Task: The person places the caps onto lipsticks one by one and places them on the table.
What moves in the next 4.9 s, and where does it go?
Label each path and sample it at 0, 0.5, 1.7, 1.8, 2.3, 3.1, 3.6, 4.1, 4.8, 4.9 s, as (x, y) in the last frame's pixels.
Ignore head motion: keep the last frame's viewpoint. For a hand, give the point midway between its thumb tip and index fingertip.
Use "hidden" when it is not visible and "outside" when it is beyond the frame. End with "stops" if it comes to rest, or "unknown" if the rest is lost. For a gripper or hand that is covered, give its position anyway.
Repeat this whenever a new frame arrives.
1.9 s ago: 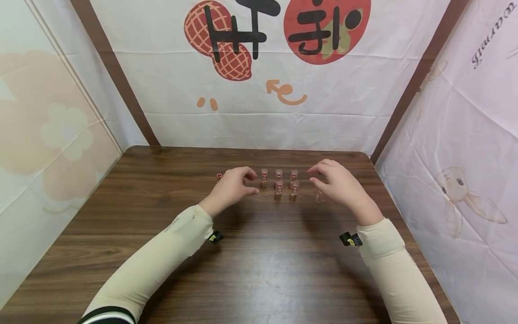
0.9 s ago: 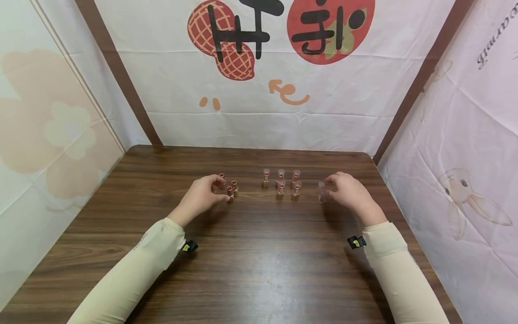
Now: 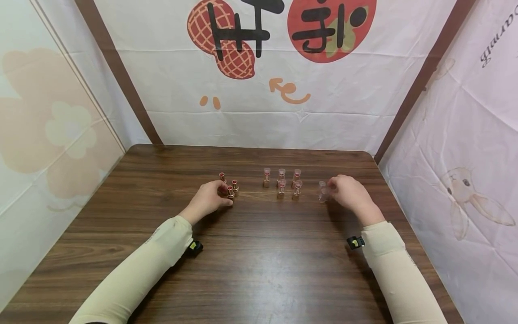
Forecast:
gold lipstick tube: (231, 193) (230, 194) (244, 196) (248, 197) (263, 195) (274, 193) (272, 192) stops
clear lipstick cap: (331, 187) (331, 185) (318, 177) (314, 177) (299, 173) (281, 176) (275, 181) (271, 183) stops
left hand: (221, 196) (222, 196) (236, 202) (240, 202) (253, 200) (263, 198) (264, 196) stops
right hand: (317, 189) (321, 186) (307, 173) (303, 173) (288, 170) (269, 176) (266, 181) stops

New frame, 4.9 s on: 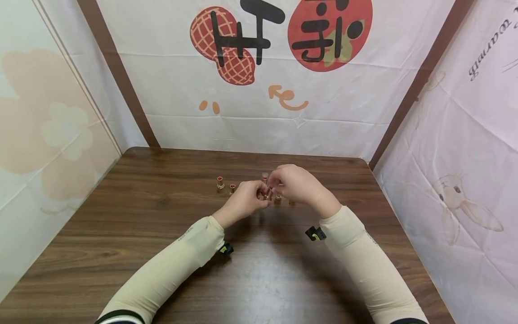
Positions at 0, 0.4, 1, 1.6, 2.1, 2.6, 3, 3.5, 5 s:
left hand: (259, 199) (260, 199) (257, 193) (255, 194) (255, 196) (256, 196) (252, 187) (244, 189) (224, 192)
right hand: (262, 187) (263, 189) (267, 180) (284, 182) (292, 186) (293, 186) (292, 186) (297, 188) (308, 193)

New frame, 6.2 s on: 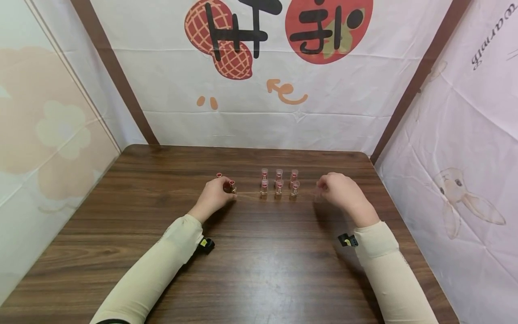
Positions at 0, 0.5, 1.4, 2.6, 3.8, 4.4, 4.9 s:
gold lipstick tube: (232, 187) (233, 187) (259, 197) (273, 212) (276, 213) (286, 204) (286, 206)
clear lipstick cap: (318, 191) (317, 189) (301, 186) (276, 203) (277, 206) (287, 196) (287, 198)
left hand: (226, 190) (226, 191) (249, 203) (264, 217) (266, 214) (259, 205) (257, 204)
right hand: (308, 189) (306, 188) (293, 184) (267, 202) (265, 203) (275, 194) (276, 196)

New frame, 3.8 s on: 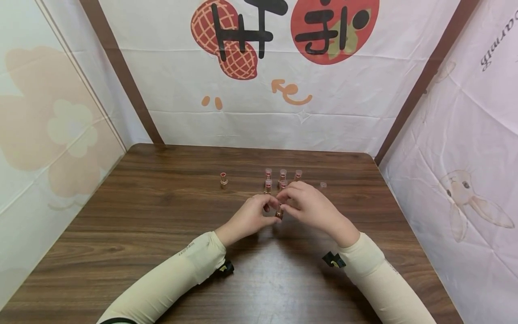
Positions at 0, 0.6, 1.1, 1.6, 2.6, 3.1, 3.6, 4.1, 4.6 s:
gold lipstick tube: (279, 213) (289, 204) stops
clear lipstick cap: (281, 206) (291, 197) stops
left hand: (269, 213) (263, 205) (261, 203) (259, 202) (231, 176) (219, 172) (217, 174) (216, 178) (217, 182)
right hand: (269, 203) (279, 194) (279, 196) (279, 197) (289, 187) (305, 177) (313, 180) stops

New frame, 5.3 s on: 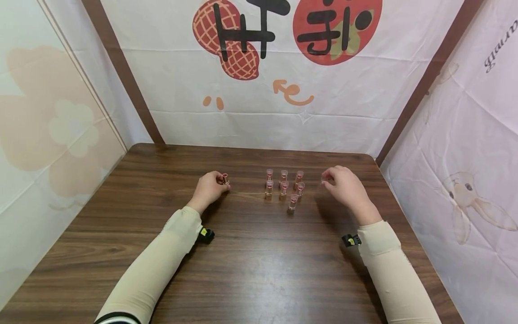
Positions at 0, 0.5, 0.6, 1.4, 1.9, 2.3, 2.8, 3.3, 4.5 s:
gold lipstick tube: (226, 180) (243, 187) (246, 187) (263, 193) (271, 198) (271, 198) (270, 196) (270, 196) (273, 203)
clear lipstick cap: (322, 184) (317, 176) (314, 176) (290, 176) (275, 183) (273, 186) (272, 188) (272, 190) (274, 196)
left hand: (217, 184) (234, 190) (237, 191) (252, 198) (259, 201) (260, 201) (260, 200) (261, 199) (262, 205)
right hand: (313, 180) (310, 174) (307, 173) (278, 173) (266, 181) (264, 183) (262, 187) (262, 187) (274, 179)

